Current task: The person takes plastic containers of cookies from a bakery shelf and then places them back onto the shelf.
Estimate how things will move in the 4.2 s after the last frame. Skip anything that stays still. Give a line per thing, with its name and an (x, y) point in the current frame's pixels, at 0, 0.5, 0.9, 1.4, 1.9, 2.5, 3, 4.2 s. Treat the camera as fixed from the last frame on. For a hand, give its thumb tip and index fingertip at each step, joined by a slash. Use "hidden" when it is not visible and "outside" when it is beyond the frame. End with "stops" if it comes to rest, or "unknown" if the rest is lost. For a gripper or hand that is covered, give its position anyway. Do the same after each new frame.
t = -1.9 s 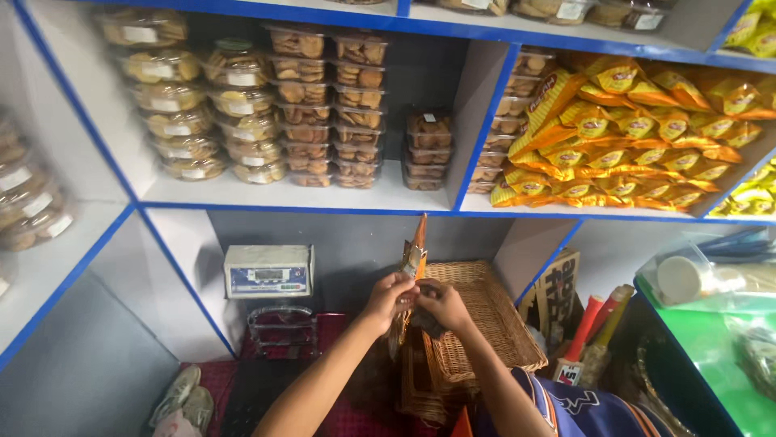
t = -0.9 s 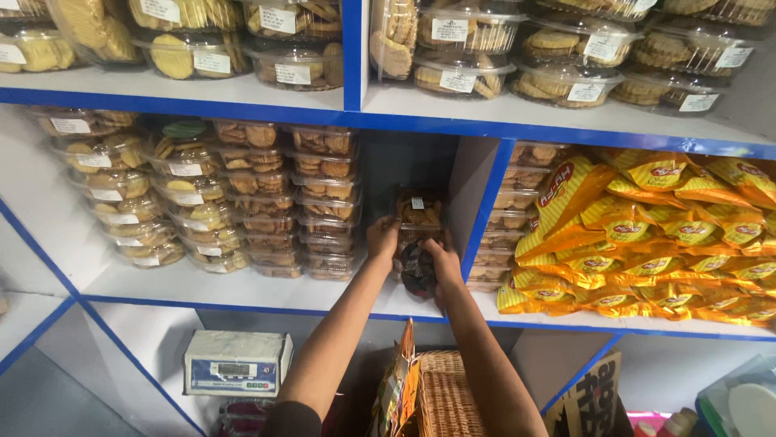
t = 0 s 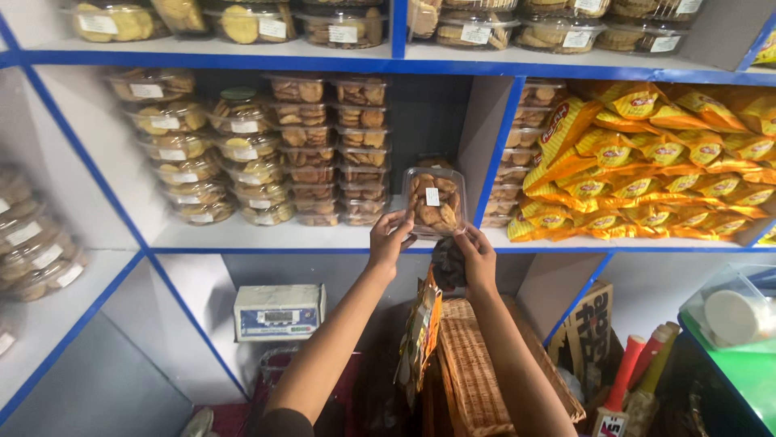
clear rectangular cookie container with label: (435, 202) (421, 267) (429, 310) (476, 430) outside outside outside outside
dark grey cleaning cloth: (449, 263) (438, 343) (456, 396) outside outside outside outside outside
left hand: (412, 221)/(404, 213) (397, 292)/(387, 276) (409, 341)/(396, 313) outside/(430, 436) outside outside outside outside
right hand: (453, 231)/(461, 223) (432, 314)/(447, 301) (445, 364)/(457, 345) outside outside outside outside outside

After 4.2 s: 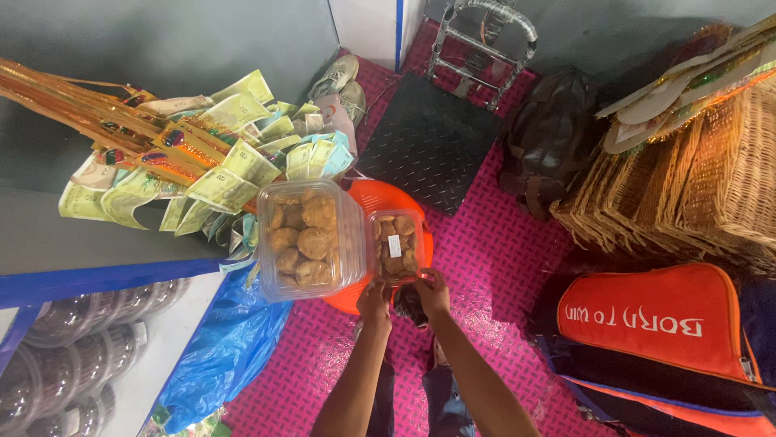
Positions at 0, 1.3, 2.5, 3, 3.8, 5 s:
clear rectangular cookie container with label: (396, 246) (425, 246) stops
dark grey cleaning cloth: (411, 303) hidden outside outside hidden outside
left hand: (384, 278)/(375, 277) (677, 369)/(674, 364) outside outside unknown

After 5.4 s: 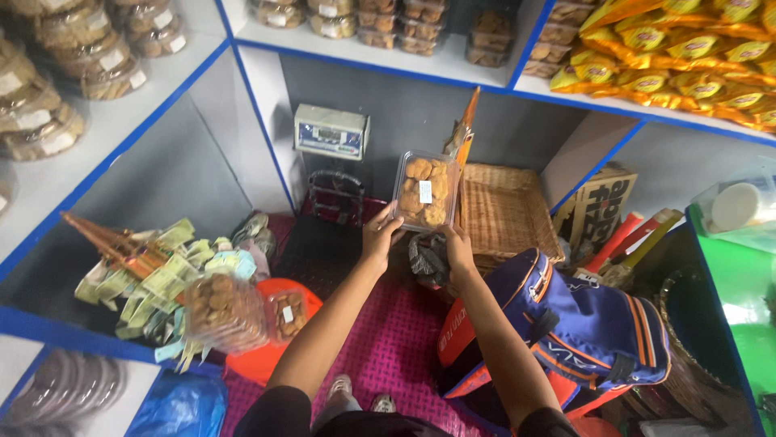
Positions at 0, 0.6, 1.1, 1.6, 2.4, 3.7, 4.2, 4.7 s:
clear rectangular cookie container with label: (426, 192) (335, 276) (295, 317) (290, 323) (277, 305) (288, 311) stops
dark grey cleaning cloth: (429, 259) (350, 339) (312, 371) (311, 370) (297, 351) (393, 370) (438, 302) (483, 234)
left hand: (402, 218)/(393, 201) (323, 303)/(316, 288) (294, 351)/(287, 351) (293, 365)/(286, 364) (282, 350)/(279, 348) unknown
right hand: (435, 224)/(437, 229) (357, 304)/(354, 307) (310, 341)/(310, 347) (309, 345)/(308, 350) (292, 326)/(298, 322) (405, 351)/(397, 351) unknown

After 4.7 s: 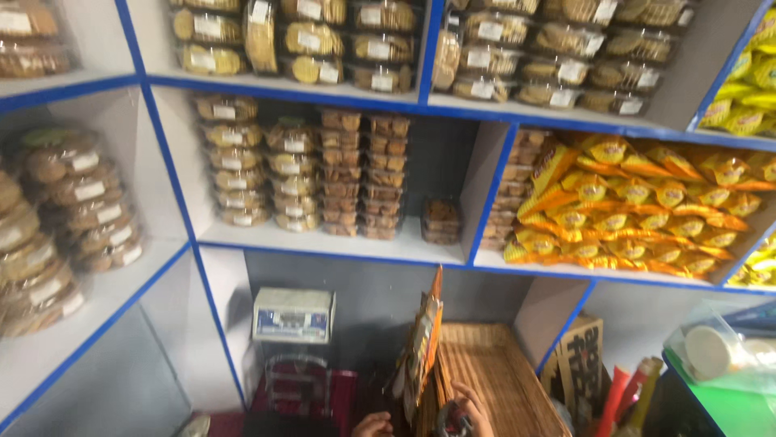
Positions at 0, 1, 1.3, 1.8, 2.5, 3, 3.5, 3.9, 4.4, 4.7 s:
clear rectangular cookie container: (441, 215) (433, 202) (435, 202) (433, 205) (410, 270) (412, 351) outside outside outside outside
dark grey cleaning cloth: (455, 420) (433, 249) (432, 246) (432, 250) (411, 334) (415, 429) outside outside outside outside
left hand: (384, 417)/(392, 412) (421, 215)/(418, 222) (421, 217)/(418, 214) (416, 220)/(413, 217) (390, 293)/(385, 282) (383, 370)/(378, 352) outside outside outside outside
right hand: (459, 400)/(450, 385) (443, 218)/(444, 220) (439, 220)/(437, 230) (440, 226)/(446, 222) (424, 303)/(433, 300) (425, 383)/(419, 382) outside outside outside outside

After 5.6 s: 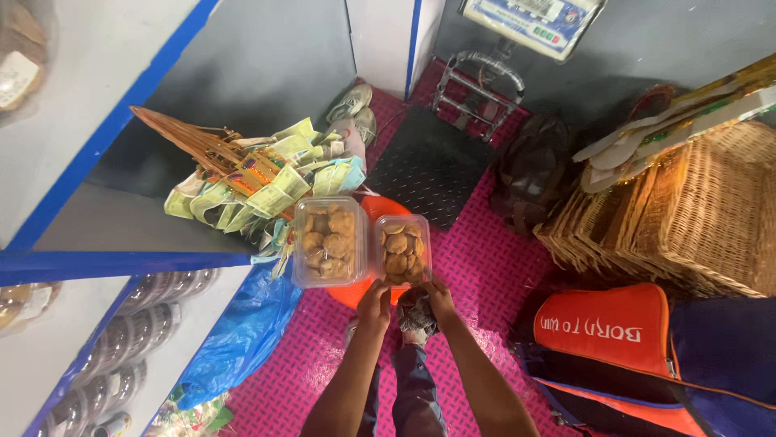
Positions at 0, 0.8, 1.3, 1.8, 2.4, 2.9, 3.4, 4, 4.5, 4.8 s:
dark grey cleaning cloth: (416, 311) (410, 306) (438, 346) (459, 390) (637, 384) outside outside outside outside outside
left hand: (388, 281)/(379, 276) (379, 274)/(374, 275) (420, 341)/(420, 340) (441, 388)/(455, 359) (595, 338)/(593, 335) (727, 191)/(709, 194) outside outside outside outside
right hand: (419, 283)/(416, 280) (406, 274)/(410, 262) (444, 324)/(436, 316) (453, 360)/(437, 351) (641, 342)/(628, 347) outside outside outside outside outside

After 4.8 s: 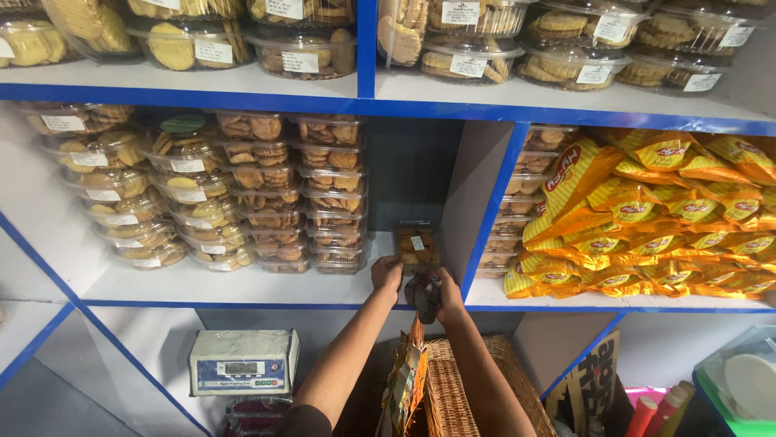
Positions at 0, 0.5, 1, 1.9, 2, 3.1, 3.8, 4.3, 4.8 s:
clear rectangular cookie container with label: (416, 246) (410, 269) (390, 338) outside outside outside outside outside outside
dark grey cleaning cloth: (423, 296) (418, 322) (391, 425) outside outside outside outside outside outside
left hand: (402, 262)/(400, 257) (390, 292)/(383, 286) (363, 369)/(356, 355) outside outside outside outside outside outside
right hand: (431, 265)/(426, 272) (432, 288)/(439, 292) (402, 384)/(415, 367) outside outside outside outside outside outside

